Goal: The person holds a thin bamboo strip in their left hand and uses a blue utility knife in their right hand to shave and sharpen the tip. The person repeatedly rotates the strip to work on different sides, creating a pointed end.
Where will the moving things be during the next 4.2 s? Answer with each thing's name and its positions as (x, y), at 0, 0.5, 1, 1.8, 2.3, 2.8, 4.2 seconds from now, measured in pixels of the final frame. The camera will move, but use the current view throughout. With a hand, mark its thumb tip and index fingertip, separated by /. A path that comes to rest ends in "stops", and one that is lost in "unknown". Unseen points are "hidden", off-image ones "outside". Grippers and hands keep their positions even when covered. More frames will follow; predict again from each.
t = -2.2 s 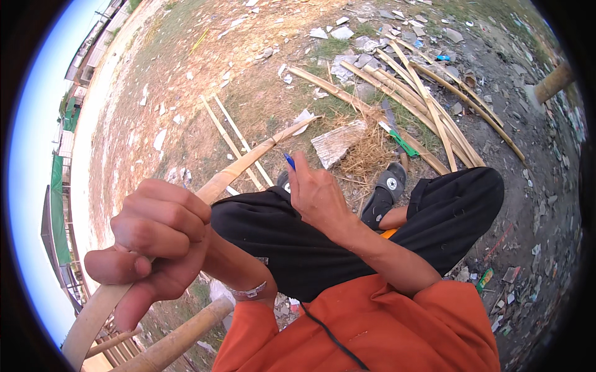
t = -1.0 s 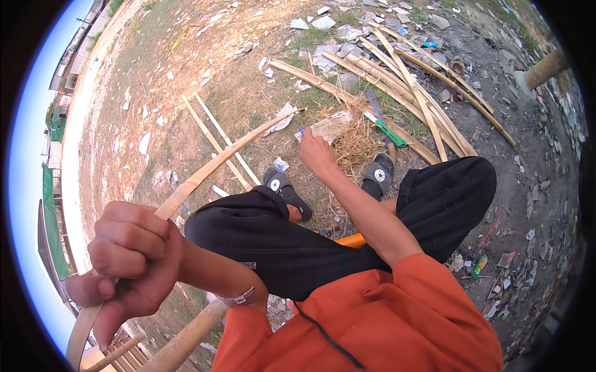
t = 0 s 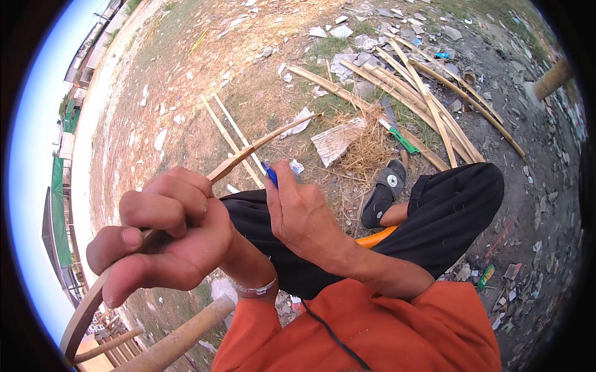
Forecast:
thin tapered bamboo strip: (221, 171) (218, 167) (219, 171) (210, 176) (210, 168) (211, 164) (213, 163)
blue utility knife: (270, 173) (275, 159) (286, 147) (312, 138) (289, 142) (352, 161) (300, 136)
left hand: (113, 302)/(128, 231) (103, 291)/(124, 223) (100, 284)/(126, 219) (96, 271)/(117, 209) (85, 269)/(120, 210) (85, 270)/(118, 210) (94, 293)/(111, 230)
right hand: (274, 184)/(281, 177) (276, 175)/(282, 168) (287, 165)/(293, 159) (312, 148)/(316, 149) (290, 153)/(297, 149) (348, 158)/(352, 159) (304, 142)/(311, 142)

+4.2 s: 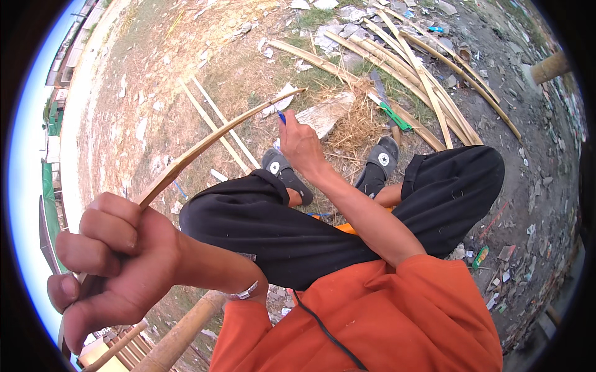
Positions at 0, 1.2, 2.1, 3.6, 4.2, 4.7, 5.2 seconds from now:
thin tapered bamboo strip: (168, 177) (162, 195) (178, 182) (168, 183) (172, 183) (170, 180) (159, 204)
blue utility knife: (282, 116) (265, 134) (274, 129) (314, 126) (296, 123) (335, 129) (253, 169)
left hand: (84, 345)/(73, 289) (109, 368)/(98, 320) (111, 371)/(103, 332) (97, 354)/(91, 307) (100, 358)/(93, 316) (98, 357)/(88, 308) (113, 366)/(97, 318)
right hand: (287, 123)/(294, 122) (270, 142)/(282, 144) (276, 142)/(285, 139) (314, 125)/(314, 129) (291, 128)/(296, 133) (330, 133)/(336, 133) (255, 184)/(267, 174)

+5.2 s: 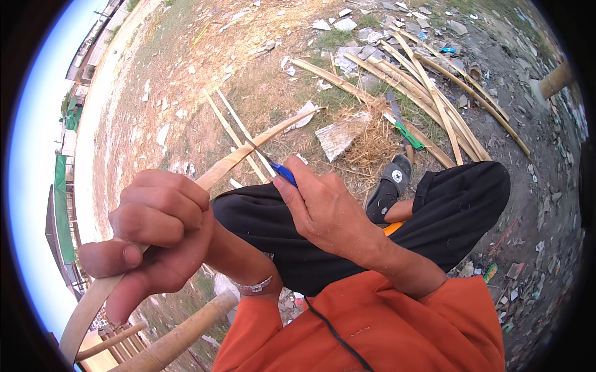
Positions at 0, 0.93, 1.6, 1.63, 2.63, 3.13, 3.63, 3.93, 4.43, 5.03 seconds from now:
thin tapered bamboo strip: (214, 174) (225, 180) (234, 173) (231, 172) (236, 180) (234, 168) (213, 163) (216, 169) (215, 173) (221, 170)
blue utility knife: (280, 170) (282, 161) (301, 148) (307, 146) (312, 143) (322, 134) (300, 134) (267, 170) (274, 154) (288, 143)
left hand: (124, 324)/(133, 259) (129, 329)/(143, 265) (131, 330)/(146, 265) (128, 327)/(144, 264) (137, 336)/(154, 276) (134, 335)/(147, 270) (107, 304)/(123, 239) (105, 298)/(118, 232) (103, 294)/(119, 224) (94, 284)/(115, 218)
right hand: (282, 183)/(292, 176) (289, 169)/(299, 165) (304, 155)/(312, 152) (307, 153)/(315, 150) (310, 149)/(317, 148) (321, 138)/(326, 138) (297, 142)/(304, 142) (271, 187)/(278, 176) (280, 170)/(285, 159) (293, 158)/(297, 151)

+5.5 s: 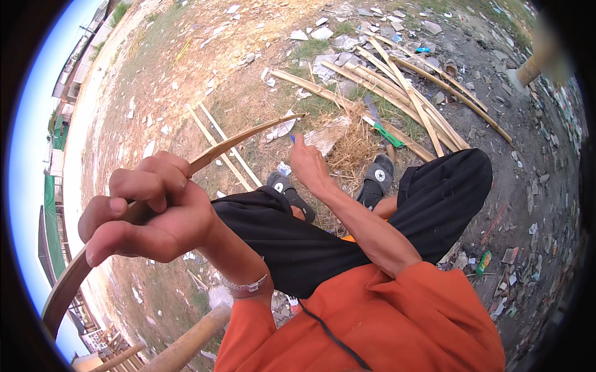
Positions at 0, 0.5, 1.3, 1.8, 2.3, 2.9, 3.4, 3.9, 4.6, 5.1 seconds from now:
thin tapered bamboo strip: (204, 160) (190, 168) (199, 158) (195, 163) (202, 151) (198, 157) (185, 159) (189, 156) (191, 156) (196, 153)
blue utility knife: (292, 138) (324, 152) (310, 146) (274, 140) (285, 136) (283, 138) (280, 140) (280, 136) (295, 125) (261, 159)
left hand: (93, 269)/(115, 203) (84, 249)/(106, 194) (82, 253)/(110, 190) (89, 276)/(97, 208) (84, 269)/(111, 200) (84, 273)/(110, 205) (73, 238)/(101, 192) (75, 255)/(104, 199) (77, 269)/(103, 203) (86, 276)/(114, 209)
right hand: (293, 152)/(298, 148) (325, 159)/(327, 157) (310, 148)/(316, 147) (275, 149)/(283, 146) (286, 143)/(291, 142) (288, 145)/(292, 144) (285, 148)/(288, 145) (280, 142)/(286, 140) (293, 129)/(298, 132) (263, 171)/(269, 165)

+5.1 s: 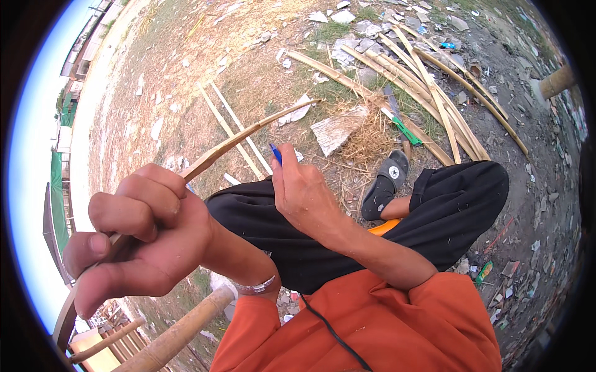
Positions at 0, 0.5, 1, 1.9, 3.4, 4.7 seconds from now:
thin tapered bamboo strip: (200, 165) (196, 176) (194, 183) (195, 172) (197, 160) (192, 157)
blue utility knife: (277, 153) (260, 151) (298, 132) (290, 127) (298, 135) (325, 137)
left hand: (89, 311)/(106, 243) (70, 288)/(96, 225) (66, 290)/(88, 219) (60, 268)/(95, 213) (53, 243)/(83, 219) (57, 226)/(76, 220)
right hand: (278, 166)/(285, 160) (263, 164)/(270, 156) (296, 145)/(302, 142) (287, 134)/(293, 133) (301, 146)/(305, 142) (323, 143)/(329, 141)

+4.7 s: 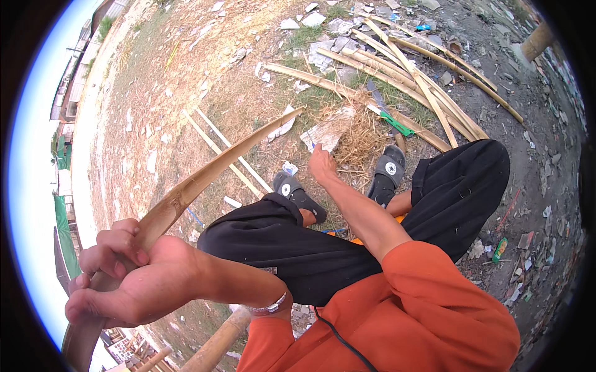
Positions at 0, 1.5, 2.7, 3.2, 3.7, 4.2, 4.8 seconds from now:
thin tapered bamboo strip: (171, 206) (163, 224) (172, 231) (199, 241) (191, 233) (183, 224) (190, 208)
blue utility knife: (315, 146) (244, 181) (277, 173) (268, 191) (264, 191) (279, 150) (295, 127)
left hand: (68, 288)/(83, 280) (67, 293)/(94, 259) (109, 348)/(105, 295) outside/(151, 340) outside/(134, 326) (121, 361)/(118, 315) (123, 362)/(128, 312)
right hand: (313, 153)/(319, 149) (249, 196)/(255, 186) (284, 184)/(290, 180) (273, 198)/(284, 192) (268, 206)/(277, 195) (284, 160)/(292, 157) (303, 137)/(304, 135)

